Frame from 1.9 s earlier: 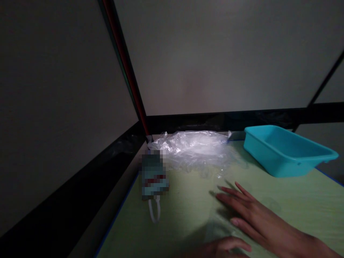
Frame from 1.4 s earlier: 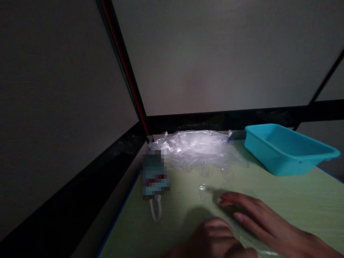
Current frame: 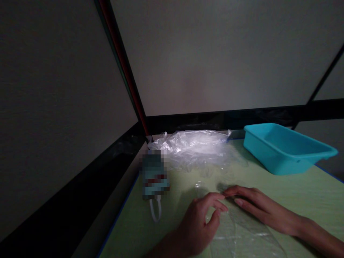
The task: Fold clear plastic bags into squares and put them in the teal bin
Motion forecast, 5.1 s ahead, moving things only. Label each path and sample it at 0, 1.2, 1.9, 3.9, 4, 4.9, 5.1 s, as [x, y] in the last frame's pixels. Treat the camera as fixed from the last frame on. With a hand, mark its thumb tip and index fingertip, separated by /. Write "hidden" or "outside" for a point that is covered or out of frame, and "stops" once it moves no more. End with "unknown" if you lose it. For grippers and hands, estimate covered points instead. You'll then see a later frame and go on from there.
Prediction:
left hand: [219, 213]/[228, 209] [231, 216]/[237, 216] [233, 213]/[236, 212] [235, 218]/[239, 211] [237, 219]/[241, 214] [224, 216]/[244, 230] [241, 239]/[247, 231]
right hand: [236, 202]/[226, 200] [235, 196]/[225, 194] [238, 192]/[245, 208] unknown

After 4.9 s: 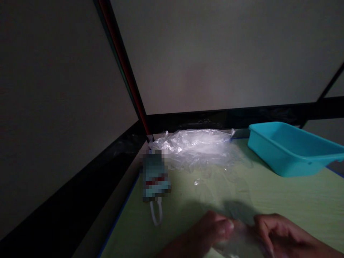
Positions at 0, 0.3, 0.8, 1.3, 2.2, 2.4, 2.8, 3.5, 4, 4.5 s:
clear plastic bag: [235, 221] [236, 220] [243, 215] [238, 208] [233, 203] [233, 205] [232, 205] [229, 205] [228, 205] [226, 206]
left hand: [230, 222]/[250, 236] [249, 248]/[254, 238] [226, 204]/[239, 210] unknown
right hand: outside/[273, 255] [270, 236]/[272, 243] [311, 216]/[263, 219] [255, 208]/[249, 219] [252, 196]/[247, 173] [252, 199]/[246, 176] [251, 198]/[242, 186] [247, 197]/[241, 192] [251, 190]/[241, 186] [246, 251]/[229, 207]

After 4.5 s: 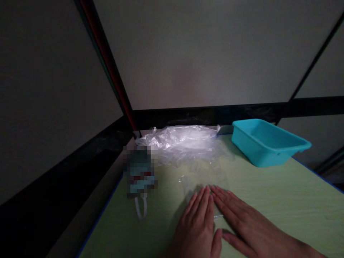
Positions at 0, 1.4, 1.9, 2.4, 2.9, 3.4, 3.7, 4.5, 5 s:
clear plastic bag: [209, 197] [208, 196] [208, 197] [208, 196] [208, 193] [208, 193] [208, 194] [209, 205] [212, 214]
left hand: [214, 229]/[215, 196] [229, 250]/[222, 204] [225, 237]/[217, 199] [220, 231]/[214, 200] [212, 221]/[215, 205] [201, 208]/[209, 205] [205, 208]/[211, 202] [217, 224]/[213, 232] unknown
right hand: [224, 235]/[211, 198] [225, 240]/[220, 197] [226, 222]/[215, 203] [234, 211]/[221, 207] [232, 204]/[222, 201] [234, 205]/[225, 204] [239, 207]/[230, 207] [240, 199]/[237, 202] [232, 198]/[227, 200]

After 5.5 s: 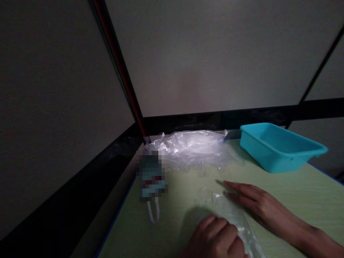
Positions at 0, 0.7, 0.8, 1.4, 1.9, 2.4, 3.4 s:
left hand: [247, 246]/[237, 253] [211, 210]/[216, 201] [210, 209]/[215, 202] [207, 206]/[211, 204] [206, 205]/[211, 202] [207, 197]/[211, 199] [213, 207]/[219, 207]
right hand: [238, 203]/[224, 197] [242, 207]/[230, 199] [241, 207]/[229, 198] [240, 218]/[227, 192] [248, 230]/[229, 208] [259, 249]/[258, 251] [264, 252]/[257, 247]

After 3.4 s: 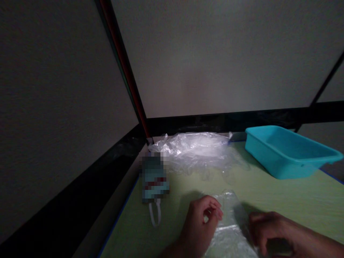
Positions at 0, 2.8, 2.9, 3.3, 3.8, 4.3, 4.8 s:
clear plastic bag: [228, 228] [227, 227] [227, 227] [227, 229] [224, 220] [217, 205] [216, 205]
left hand: [216, 213]/[222, 213] [211, 209]/[217, 211] [211, 209]/[216, 211] [210, 205]/[213, 207] [200, 199]/[202, 198] [195, 193]/[194, 188] [195, 187]/[193, 185]

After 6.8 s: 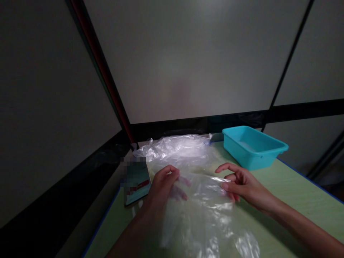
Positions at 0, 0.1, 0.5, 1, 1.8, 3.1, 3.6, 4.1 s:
clear plastic bag: [203, 211] [200, 209] [204, 209] [202, 219] [207, 218] [204, 219] [204, 219] [204, 216]
right hand: [219, 185]/[217, 176] [214, 187]/[213, 178] [214, 189]/[209, 176] [256, 248]/[224, 238] [230, 245]/[208, 188] unknown

